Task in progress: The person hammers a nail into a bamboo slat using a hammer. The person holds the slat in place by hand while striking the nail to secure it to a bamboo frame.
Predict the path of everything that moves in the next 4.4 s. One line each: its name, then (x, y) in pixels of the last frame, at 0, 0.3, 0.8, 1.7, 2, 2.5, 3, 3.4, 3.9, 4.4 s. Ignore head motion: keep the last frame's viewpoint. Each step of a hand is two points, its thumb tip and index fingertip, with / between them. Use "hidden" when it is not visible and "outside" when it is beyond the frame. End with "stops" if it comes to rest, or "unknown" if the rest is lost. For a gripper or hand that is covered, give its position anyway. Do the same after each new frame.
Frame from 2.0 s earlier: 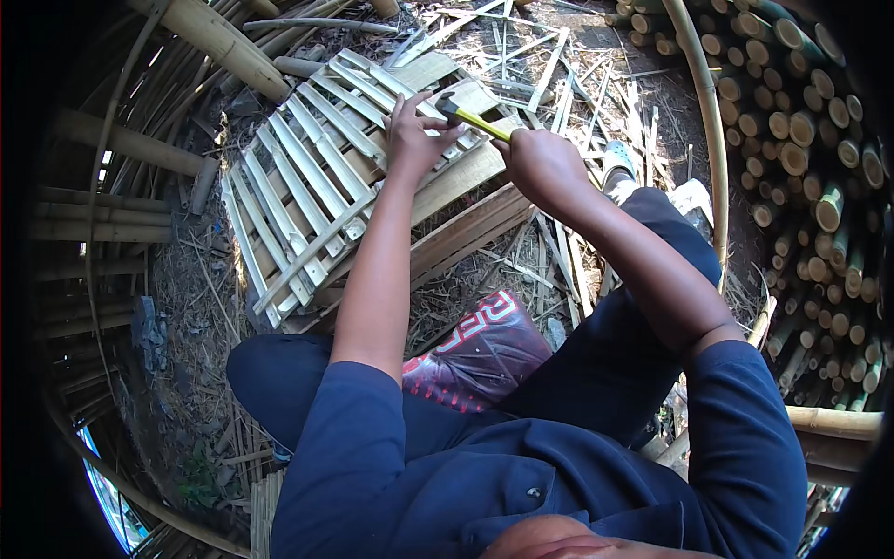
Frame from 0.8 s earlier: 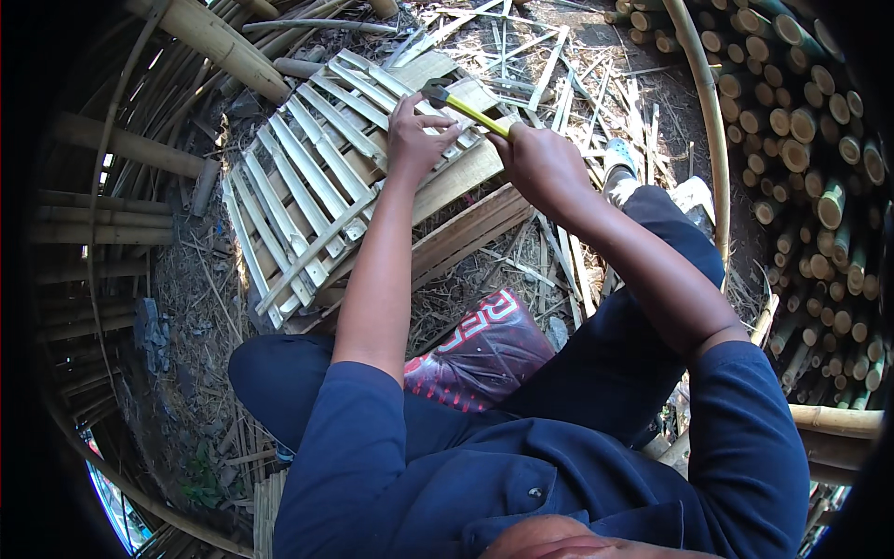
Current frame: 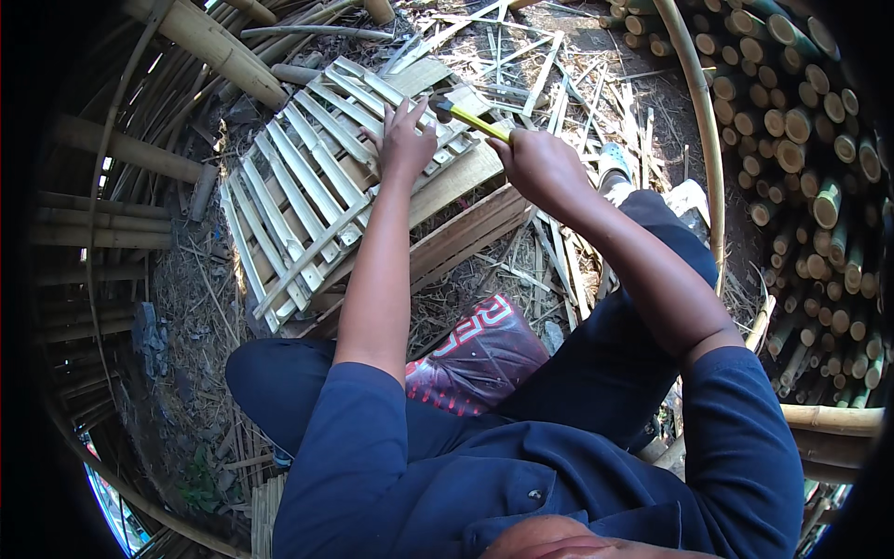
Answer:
claw hammer with yellow and black handle: (483, 126) (481, 129) (492, 123) (474, 126) (477, 128) (476, 129) (479, 136) (485, 115) (475, 109) (471, 108)
left hand: (430, 124)/(426, 99) (435, 129)/(434, 115) (434, 131)/(431, 119) (419, 135)/(419, 108) (423, 135)/(423, 113) (423, 134)/(422, 111) (422, 134)/(424, 111) (424, 129)/(425, 107) (446, 137)/(449, 120) (446, 140)/(447, 127)
right hand: (490, 142)/(517, 159) (488, 145)/(517, 162) (500, 140)/(527, 157) (484, 142)/(515, 158) (486, 145)/(517, 160) (489, 148)/(519, 161) (487, 153)/(519, 167) (491, 131)/(518, 157) (467, 137)/(472, 134) (470, 134)/(476, 134)

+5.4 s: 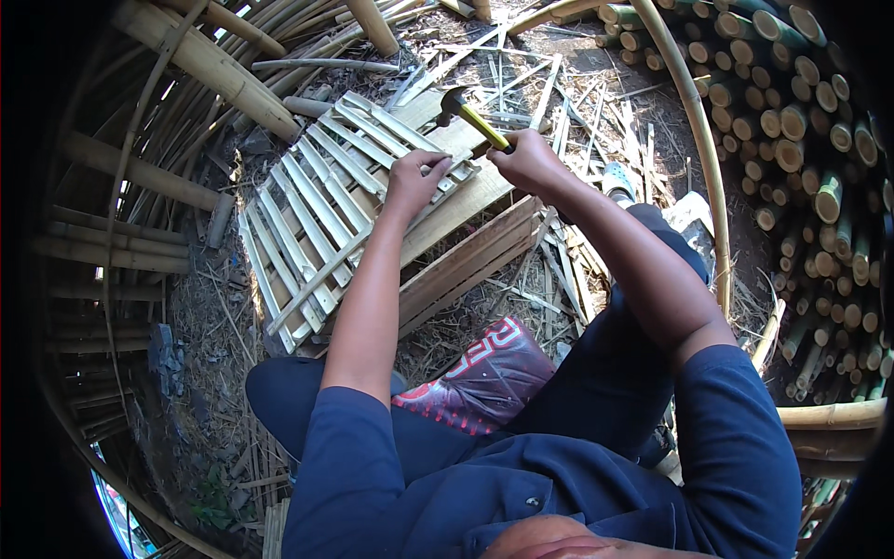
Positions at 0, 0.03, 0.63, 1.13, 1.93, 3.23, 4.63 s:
claw hammer with yellow and black handle: (487, 131) (488, 131) (492, 127) (479, 144) (479, 148) (479, 154) (485, 163)
right hand: (488, 154)/(493, 154) (489, 154)/(493, 153) (495, 151)/(503, 156) (489, 160)/(514, 181) (484, 163)/(513, 184) stops

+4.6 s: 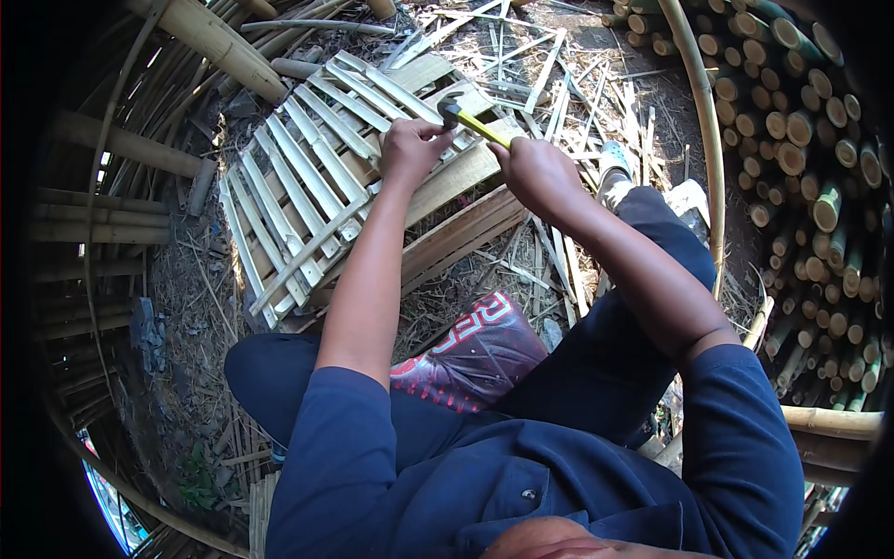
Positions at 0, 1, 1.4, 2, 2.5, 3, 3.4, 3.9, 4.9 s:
claw hammer with yellow and black handle: (486, 133) (480, 131) (491, 120) (496, 123) (472, 122) stops
left hand: (454, 136)/(443, 136) (453, 134)/(441, 133) (448, 137)/(442, 126) (427, 130)/(428, 112) (422, 134)/(422, 115) (415, 134)/(416, 118) (417, 134)/(417, 117) (413, 135)/(415, 115) (414, 134)/(419, 124)

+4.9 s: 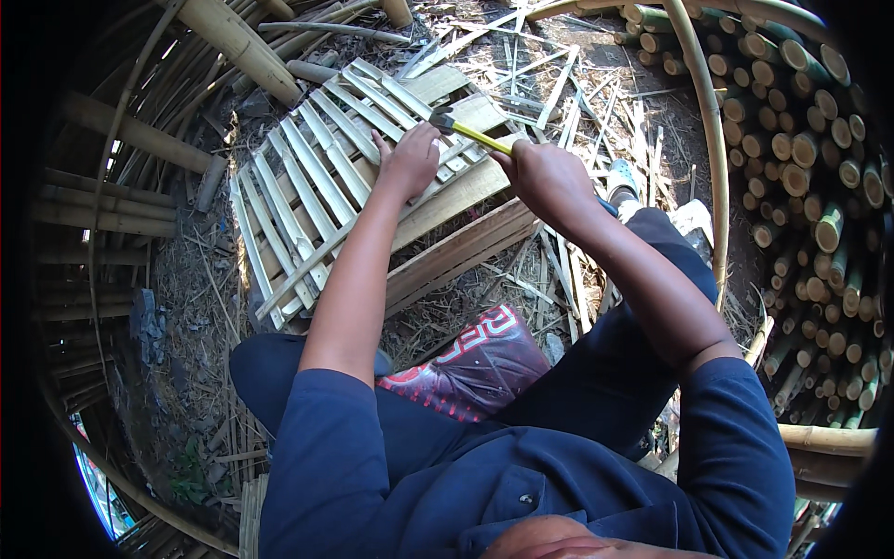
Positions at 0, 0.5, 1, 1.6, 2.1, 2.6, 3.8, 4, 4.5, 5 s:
claw hammer with yellow and black handle: (485, 140) (488, 139) (486, 139) (484, 139) (490, 141) (489, 141) (483, 140) (483, 142) (499, 133) (491, 115)
right hand: (492, 156)/(524, 170) (494, 156)/(523, 172) (490, 153)/(520, 168) (498, 159)/(527, 171) (504, 161)/(533, 172) (500, 160)/(530, 172) (495, 160)/(525, 171) (495, 162)/(526, 174) (504, 147)/(529, 168) (477, 142)/(495, 147)

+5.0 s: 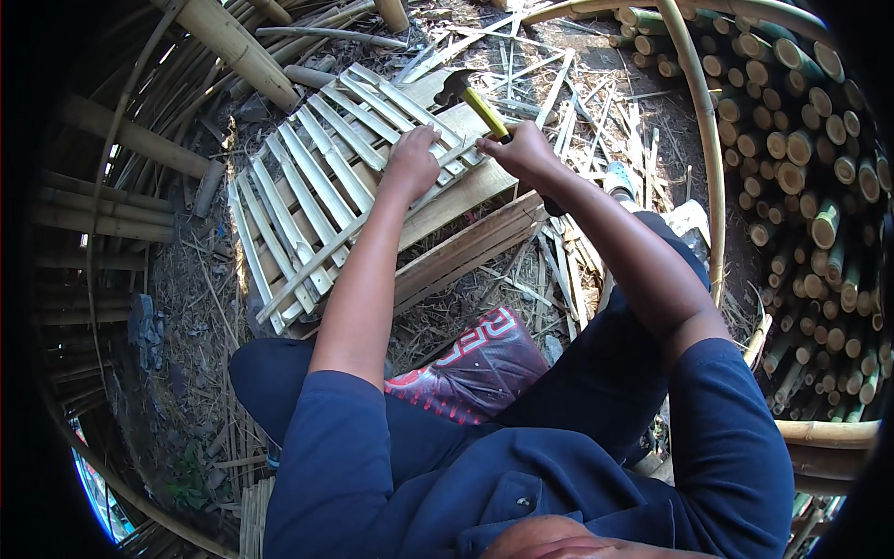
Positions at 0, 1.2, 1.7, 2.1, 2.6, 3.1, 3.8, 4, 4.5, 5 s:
claw hammer with yellow and black handle: (489, 119) (457, 119) (454, 124) (456, 122) (471, 117) (512, 127) (578, 203) (575, 198) (519, 136) (497, 146)
left hand: (426, 150)/(435, 132) (435, 145)/(446, 132) (450, 150)/(450, 136) (458, 142)/(453, 139) (461, 143)/(451, 141) (464, 145)/(456, 144) stops
right hand: (476, 146)/(493, 150) (468, 149)/(474, 143) (465, 150)/(469, 144) (460, 149)/(470, 145) (480, 142)/(484, 137) (507, 147)/(523, 160) (578, 228)/(559, 253) (575, 234)/(562, 254) (535, 162)/(546, 198) (508, 164)/(527, 182)

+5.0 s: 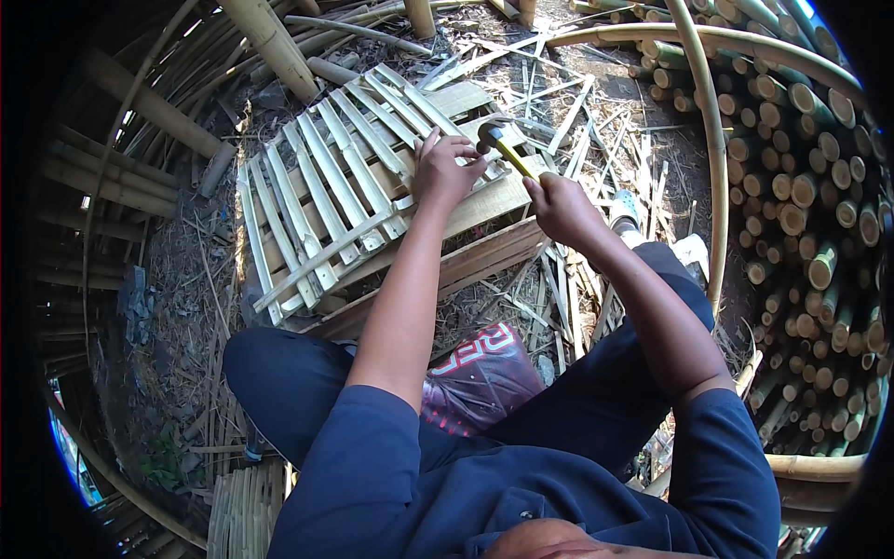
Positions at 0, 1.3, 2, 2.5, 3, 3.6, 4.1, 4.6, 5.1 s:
claw hammer with yellow and black handle: (517, 164) (508, 164) (512, 164) (508, 149) (510, 162) (509, 164) (505, 152) (506, 148) (498, 157)

